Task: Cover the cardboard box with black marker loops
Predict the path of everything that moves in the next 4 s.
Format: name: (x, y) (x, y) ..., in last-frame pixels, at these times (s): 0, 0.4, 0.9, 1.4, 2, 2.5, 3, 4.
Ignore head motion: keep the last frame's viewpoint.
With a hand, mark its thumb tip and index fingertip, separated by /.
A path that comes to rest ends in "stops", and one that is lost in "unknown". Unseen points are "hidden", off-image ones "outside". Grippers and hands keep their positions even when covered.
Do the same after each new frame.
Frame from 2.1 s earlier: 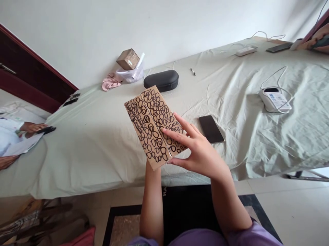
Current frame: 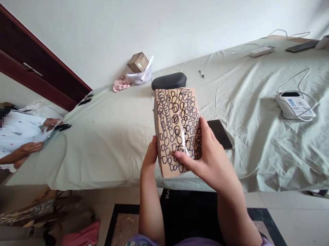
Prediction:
cardboard box with black loops: (178, 131) (173, 127) (170, 143) (163, 140) (164, 138) (178, 137) (175, 137) (174, 137)
black marker: hidden hidden hidden (188, 130) (186, 122) (198, 127) (202, 122) (169, 106)
black marker cap: hidden hidden hidden (181, 129) (181, 121) (188, 121) (196, 122) hidden
right hand: (175, 152)/(198, 113) (192, 163)/(195, 117) (194, 164)/(186, 126) (188, 130)/(188, 123) (186, 124)/(187, 125) (191, 127)/(191, 125) (193, 123)/(203, 129) (152, 104)/(154, 103)

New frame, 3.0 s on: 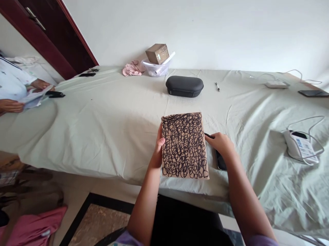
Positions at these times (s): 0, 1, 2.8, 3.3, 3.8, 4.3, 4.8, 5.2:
cardboard box with black loops: (185, 146) (185, 146) hidden (168, 139) stops
black marker: (211, 137) (197, 113) (235, 111) (226, 126) (207, 146) (206, 154) (202, 150) (200, 148)
right hand: (202, 135)/(209, 143) (178, 106)/(178, 104) (220, 110)/(222, 109) (220, 131)/(213, 120) (204, 146)/(199, 134) (203, 149)/(209, 153) (200, 146)/(204, 150) (197, 145)/(202, 148)

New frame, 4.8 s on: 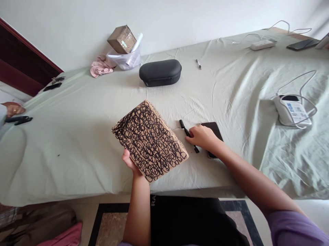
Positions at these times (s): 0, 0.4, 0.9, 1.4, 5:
black smartphone: (213, 135) (213, 135) (213, 135) (213, 135) (156, 185)
right hand: (188, 138)/(193, 140) (185, 136)/(191, 139) (184, 133)/(189, 136) (180, 128)/(181, 121) (183, 143)/(135, 155)

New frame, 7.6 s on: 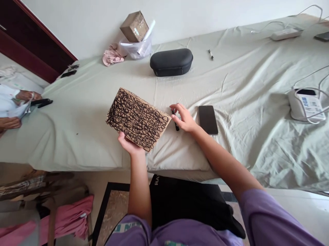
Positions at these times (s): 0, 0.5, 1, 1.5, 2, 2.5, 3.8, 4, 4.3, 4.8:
cardboard box with black loops: (138, 119) (146, 116) (134, 113) (133, 115) (140, 103) (145, 98) (141, 114) (141, 116) (145, 115) (147, 108)
black marker: (176, 122) (171, 115) (171, 115) (171, 115) (171, 115) (171, 115) (171, 115) (171, 115) (171, 115) (173, 109)
black marker cap: (173, 112) hidden hidden hidden hidden hidden (168, 106) (168, 106) (168, 106) (172, 104)
left hand: (120, 131)/(123, 119) (129, 125)/(139, 118) (131, 134)/(135, 125) (129, 137)/(132, 128) (147, 137)/(121, 118) (156, 137)/(133, 115) (135, 128)/(108, 113) (128, 119)/(111, 106) (128, 107)/(122, 107) (130, 106)/(122, 90)
right hand: (171, 115)/(169, 108) (170, 129)/(175, 93) (171, 132)/(174, 94) (164, 144)/(171, 99) (172, 110)/(163, 108) (171, 114)/(162, 108) (165, 131)/(161, 109) (164, 131)/(159, 111) (164, 129)/(160, 114) (176, 113)/(177, 108)

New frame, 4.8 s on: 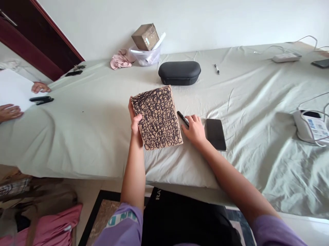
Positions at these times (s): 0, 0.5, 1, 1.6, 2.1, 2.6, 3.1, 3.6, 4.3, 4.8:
cardboard box with black loops: (157, 118) (162, 120) (163, 121) (164, 122) (165, 123) (167, 123) (168, 124) (169, 122) (164, 120) (164, 121)
black marker: (185, 121) (192, 116) (192, 117) (199, 127) (212, 117) (180, 87) (182, 89) (218, 81) (217, 111) (210, 118)
black marker cap: (180, 114) (189, 107) (189, 110) (193, 124) (196, 122) stops
left hand: (142, 115)/(134, 97) (146, 116)/(139, 97) (147, 116)/(140, 98) (148, 115)/(140, 97) (148, 113)/(142, 97) (151, 114)/(144, 99) (152, 114)/(145, 99) (152, 114)/(147, 100) (148, 114)/(144, 99) (148, 114)/(145, 99)
right hand: (184, 124)/(184, 119) (191, 114)/(187, 119) (191, 115)/(190, 118) (190, 124)/(200, 129) (203, 116)/(197, 114) (170, 78)/(169, 81) (167, 88)/(174, 94) (215, 74)/(205, 78) (215, 115)/(213, 109) (214, 118)/(206, 118)

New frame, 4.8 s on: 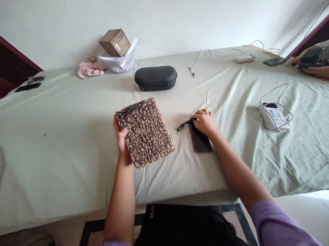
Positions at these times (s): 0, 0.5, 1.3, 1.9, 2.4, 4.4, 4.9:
black marker: (192, 120) (188, 123) (203, 109) (209, 117) (178, 136) (175, 136) (175, 136)
black marker cap: (180, 127) (179, 127) (202, 103) (212, 111) hidden (179, 129) (179, 129)
black smartphone: (200, 138) (200, 138) (200, 138) (200, 138) (200, 138) (139, 143) (199, 138)
right hand: (196, 120)/(189, 120) (186, 128)/(180, 123) (202, 108)/(198, 108) (218, 102)/(208, 111) (172, 141)/(173, 140) (149, 122)/(116, 132) (206, 126)/(196, 131)

